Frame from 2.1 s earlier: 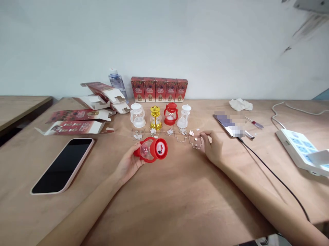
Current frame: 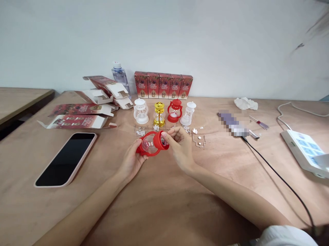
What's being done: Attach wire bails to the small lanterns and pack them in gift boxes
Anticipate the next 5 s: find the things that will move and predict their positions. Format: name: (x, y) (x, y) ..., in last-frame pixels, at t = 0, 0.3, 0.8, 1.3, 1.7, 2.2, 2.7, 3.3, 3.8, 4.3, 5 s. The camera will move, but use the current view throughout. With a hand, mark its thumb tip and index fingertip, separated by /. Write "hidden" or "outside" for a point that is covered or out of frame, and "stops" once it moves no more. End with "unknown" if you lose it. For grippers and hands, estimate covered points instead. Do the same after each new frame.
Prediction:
red lantern: (153, 143) (152, 143) (152, 143) (152, 152) (151, 156) (152, 156) (153, 155) (153, 154) (153, 155) (150, 152) (154, 151)
button battery: (199, 137) (199, 137) (199, 137) (196, 137) (149, 165) (144, 160) hidden hidden hidden hidden hidden
button battery: (199, 143) (199, 143) (199, 143) (199, 143) (199, 143) (199, 143) (199, 143) (197, 144) (158, 155) hidden hidden
left hand: (143, 140)/(145, 139) (142, 139)/(144, 139) (142, 138)/(144, 135) (145, 140)/(149, 143) (146, 141)/(150, 146) (146, 142)/(151, 147) (147, 141)/(151, 147) (146, 141)/(150, 147) (147, 142)/(150, 147) (145, 140)/(148, 148) (146, 153)/(153, 144)
right hand: (163, 132)/(169, 135) (167, 134)/(171, 135) (204, 135)/(200, 134) (198, 136)/(198, 141) (166, 161)/(161, 164) (165, 152)/(159, 158) (201, 142)/(197, 145) (197, 142)/(198, 146) (165, 155)/(158, 158) (156, 163)/(153, 153) (160, 159)/(156, 150)

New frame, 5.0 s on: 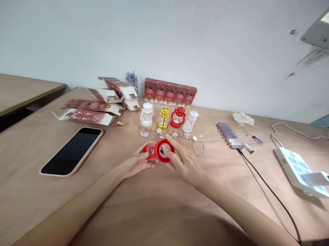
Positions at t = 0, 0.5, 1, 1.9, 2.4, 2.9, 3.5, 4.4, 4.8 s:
red lantern: (158, 151) (155, 145) (154, 154) (155, 151) (156, 151) (156, 151) (156, 150) stops
white battery cover: (195, 138) (195, 138) (195, 138) (195, 139) (175, 147) (160, 150) (161, 148) (163, 146) (163, 146)
left hand: (151, 152)/(157, 145) (149, 141)/(152, 145) stops
right hand: (163, 159)/(161, 150) (199, 136)/(196, 132) (200, 137)/(197, 135) (197, 140)/(194, 138) (179, 145)/(176, 145) (163, 150)/(157, 151) (168, 150)/(162, 152) (166, 150)/(163, 149) (166, 149)/(163, 148)

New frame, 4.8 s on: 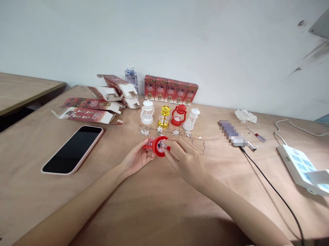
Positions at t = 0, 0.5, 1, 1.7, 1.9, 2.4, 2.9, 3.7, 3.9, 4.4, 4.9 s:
small white plastic tab: (200, 137) (200, 137) (200, 137) (200, 137) (200, 137) (200, 137) (200, 137) (200, 137) (200, 136) (203, 138) (182, 147)
left hand: (148, 141)/(156, 139) (149, 141)/(157, 141) (150, 141)/(156, 141) (147, 138)/(152, 140) (148, 137)/(152, 140) (149, 139)/(153, 141) (149, 139)/(153, 142) (150, 142)/(152, 144) (150, 142)/(151, 144) (150, 142)/(151, 144) (152, 142)/(155, 143)
right hand: (167, 147)/(164, 146) (166, 155)/(161, 157) (165, 155)/(160, 158) (159, 155)/(157, 145) (158, 151)/(158, 146) (160, 152)/(157, 146) (159, 151)/(157, 143) (200, 135)/(199, 135) (201, 136)/(201, 138) (198, 136)/(202, 135) (177, 146)/(177, 152)

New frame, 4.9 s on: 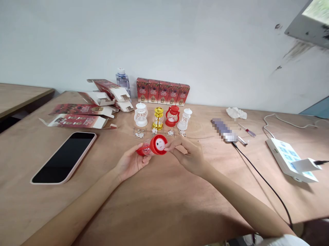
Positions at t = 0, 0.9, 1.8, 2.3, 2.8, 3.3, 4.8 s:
red lantern: (153, 147) (154, 147) (156, 152) (157, 153) (147, 150) (145, 157) (151, 165)
wire bail: (190, 146) (190, 146) (190, 146) (190, 146) (190, 146) (190, 144) (160, 150)
white battery cover: (161, 143) (161, 144) (164, 152) (166, 152) (149, 162) hidden hidden
small white plastic tab: (166, 147) (155, 143) (162, 149) hidden hidden hidden hidden
left hand: (146, 144)/(149, 145) (146, 145)/(147, 147) (149, 148)/(152, 147) (149, 149)/(152, 147) (140, 143)/(146, 139) (145, 144)/(150, 145) (155, 153)/(156, 155)
right hand: (170, 147)/(170, 153) (170, 140)/(164, 148) (162, 152)/(170, 145) (163, 152)/(168, 141) (187, 147)/(186, 146) (194, 144)/(192, 146) (172, 140)/(176, 142)

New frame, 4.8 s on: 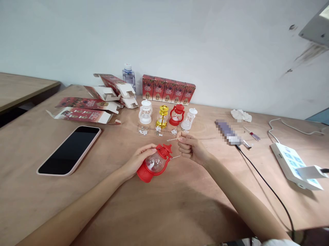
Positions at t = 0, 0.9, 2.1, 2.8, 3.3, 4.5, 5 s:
red lantern: (154, 163) (155, 169) (156, 170) (167, 163) (173, 163) (241, 148) (241, 148)
wire bail: (175, 147) (172, 153) (171, 153) (201, 148) (193, 154) hidden hidden
red gift box: (84, 115) (84, 115) (84, 115) (84, 115) (84, 115) (168, 155) (217, 152)
left hand: (160, 150)/(159, 153) (161, 157)/(161, 162) (162, 158)/(161, 162) (173, 171)/(171, 153) (172, 175)/(173, 152) (154, 186)/(163, 180) (189, 171)/(202, 132)
right hand: (177, 139)/(181, 141) (166, 148)/(172, 150) (164, 149)/(170, 150) (179, 145)/(179, 148) (170, 170)/(170, 146) (213, 149)/(192, 135) (216, 142)/(215, 120)

